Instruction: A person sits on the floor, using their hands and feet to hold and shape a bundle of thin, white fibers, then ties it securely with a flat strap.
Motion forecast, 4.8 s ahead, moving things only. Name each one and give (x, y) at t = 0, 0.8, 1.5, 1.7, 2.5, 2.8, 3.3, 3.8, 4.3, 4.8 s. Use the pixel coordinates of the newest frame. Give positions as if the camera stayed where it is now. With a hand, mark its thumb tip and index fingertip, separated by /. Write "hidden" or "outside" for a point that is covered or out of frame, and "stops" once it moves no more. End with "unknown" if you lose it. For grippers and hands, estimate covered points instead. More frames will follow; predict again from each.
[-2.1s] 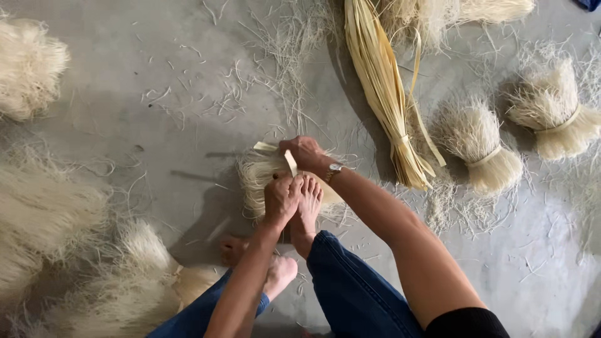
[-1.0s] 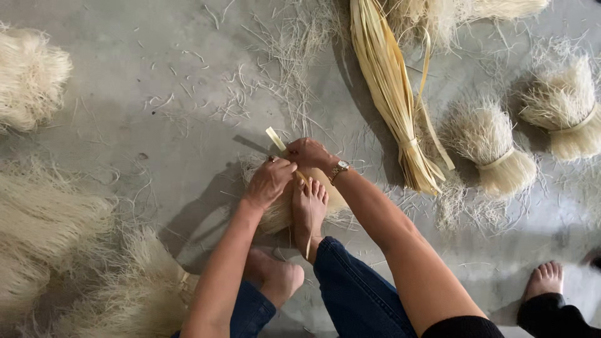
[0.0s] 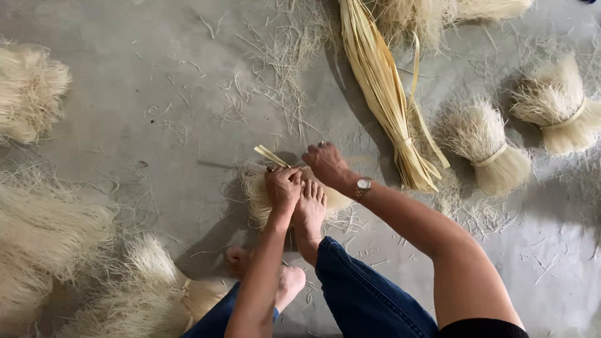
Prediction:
flat yellow tying strap: (286, 164) (302, 158) (288, 169) (284, 169) (301, 163) (295, 158) (283, 164) (291, 152) (287, 154) (294, 147)
left hand: (302, 171)/(302, 171) (297, 178)/(297, 181) (290, 171)/(291, 165) (290, 174)/(281, 174) (296, 174)/(293, 168) (292, 170)/(291, 148) (289, 168)/(286, 174) (287, 179)/(292, 173) (290, 180)/(284, 162) (297, 172)/(295, 173)
right hand: (309, 161)/(309, 164) (263, 169)/(267, 166) (295, 193)/(293, 194) (310, 165)/(310, 164) (296, 154)/(298, 152) (295, 177)/(295, 167) (283, 180)/(279, 168) (283, 142)/(279, 149) (275, 134)/(273, 142) (286, 134)/(283, 145)

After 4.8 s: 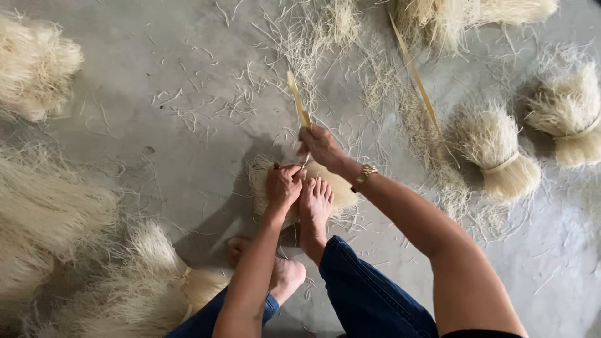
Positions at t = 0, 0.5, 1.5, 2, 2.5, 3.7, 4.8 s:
flat yellow tying strap: (305, 146) (315, 163) (310, 154) (322, 148) (323, 149) (314, 167) (316, 180)
right hand: (298, 131)/(295, 142) (310, 165)/(313, 166) (302, 164)/(305, 160) (307, 154)/(312, 156) (323, 160)/(323, 158) (308, 171)/(311, 171) (319, 165)/(319, 169)

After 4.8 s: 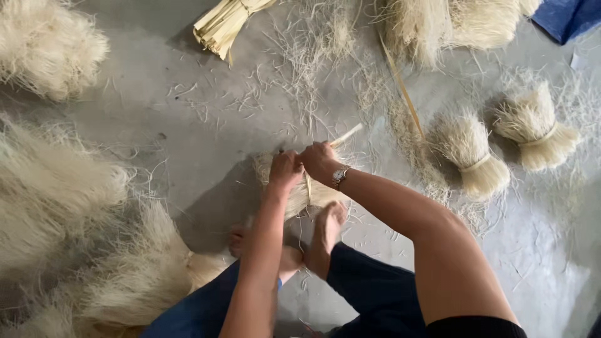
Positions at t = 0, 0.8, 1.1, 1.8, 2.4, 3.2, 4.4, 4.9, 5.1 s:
bundle of thin white fibers: (300, 184) (311, 155) (300, 159) (295, 158) (301, 160) (293, 157) (291, 147) (262, 158) (261, 156)
flat yellow tying strap: (308, 177) (313, 149) (301, 152) (298, 154) (304, 155) (295, 157) (293, 141) (263, 156) (271, 144)
left hand: (302, 167)/(298, 166) (304, 152)/(306, 143) (299, 156)/(298, 153) (296, 174)/(296, 178) (304, 168)/(305, 164) (289, 169)/(292, 171) (285, 137)/(285, 139) (243, 160)/(245, 158) (257, 147)/(256, 150)
right hand: (311, 164)/(310, 167) (319, 163)/(319, 162) (308, 161)/(307, 158) (301, 175)/(299, 174) (306, 165)/(311, 165) (298, 162)/(303, 164) (299, 148)/(299, 140) (300, 139)/(296, 138) (370, 127)/(366, 105)

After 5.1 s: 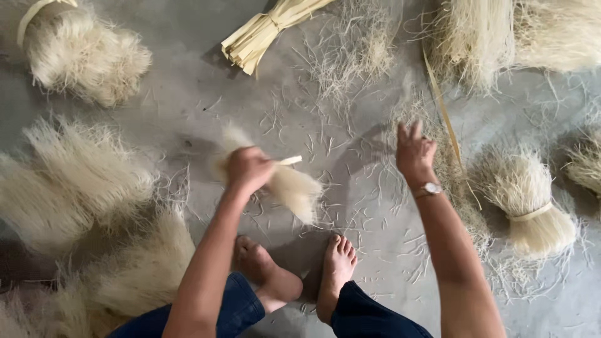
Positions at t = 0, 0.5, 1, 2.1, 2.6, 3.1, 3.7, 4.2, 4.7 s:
bundle of thin white fibers: (270, 175) (311, 156) (310, 166) (322, 174) (315, 194) (304, 196) (307, 202) (301, 190) (331, 166)
flat yellow tying strap: (284, 162) (312, 157) (321, 166) (323, 186) (322, 209) (311, 212) (315, 218) (303, 204) (317, 175)
left hand: (269, 165)/(269, 167) (321, 155)/(309, 153) (321, 175)/(307, 147) (316, 190)/(318, 158) (308, 204)/(313, 172) (299, 206)/(304, 177) (305, 211)/(313, 176) (300, 199)/(303, 169) (293, 182)/(306, 161)
right hand: (403, 150)/(401, 125) (315, 150)/(325, 141) (320, 180)/(315, 156) (326, 189)/(317, 152) (353, 159)/(347, 124) (344, 139)/(326, 135) (343, 144)/(343, 149) (399, 119)/(395, 85) (375, 112)/(389, 78)

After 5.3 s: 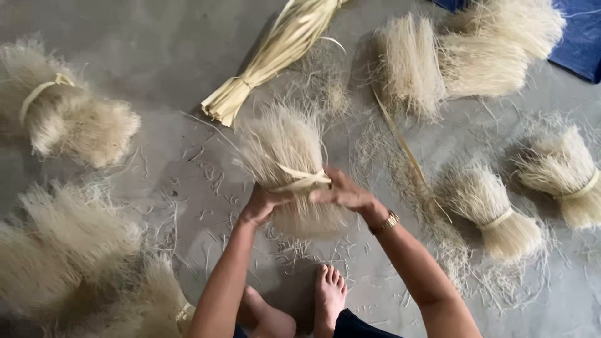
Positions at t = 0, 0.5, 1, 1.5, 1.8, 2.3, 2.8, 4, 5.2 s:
bundle of thin white fibers: (295, 174) (280, 178) (272, 190) (269, 197) (260, 205) (258, 215) (265, 219) (258, 219) (260, 214)
flat yellow tying strap: (302, 179) (289, 183) (282, 200) (278, 210) (272, 217) (266, 232) (274, 232) (264, 240) (268, 234)
left hand: (293, 202)/(287, 181) (283, 190)/(276, 170) (278, 212)/(271, 183) (268, 219)/(266, 190) (253, 226)/(252, 187) (246, 235)/(254, 196) (259, 238)/(267, 206) (245, 242)/(254, 206) (248, 240)/(257, 197)
right hand: (311, 201)/(303, 176) (341, 143)/(345, 123) (283, 146)/(283, 148) (296, 145)/(291, 144) (343, 99)/(322, 65) (317, 156)/(301, 154) (301, 151)/(294, 150) (305, 153)/(302, 156) (335, 145)/(309, 130)

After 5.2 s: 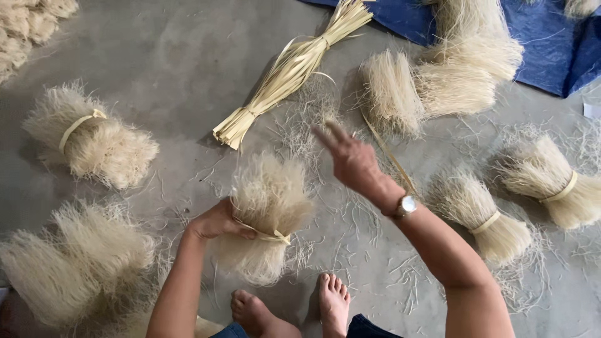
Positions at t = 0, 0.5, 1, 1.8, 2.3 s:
bundle of thin white fibers: (266, 219) (268, 222) (255, 199) (268, 189) (254, 187)
flat yellow tying strap: (273, 237) (275, 239) (266, 210) (277, 185) (270, 190)
left hand: (255, 241)/(263, 204) (261, 241)/(269, 210) (249, 220)/(249, 188) (263, 195)/(258, 180) (254, 202)/(248, 183)
right hand: (329, 154)/(307, 142) (298, 161)/(296, 168) (308, 169)/(299, 163) (325, 128)/(319, 128) (282, 225)/(276, 176)

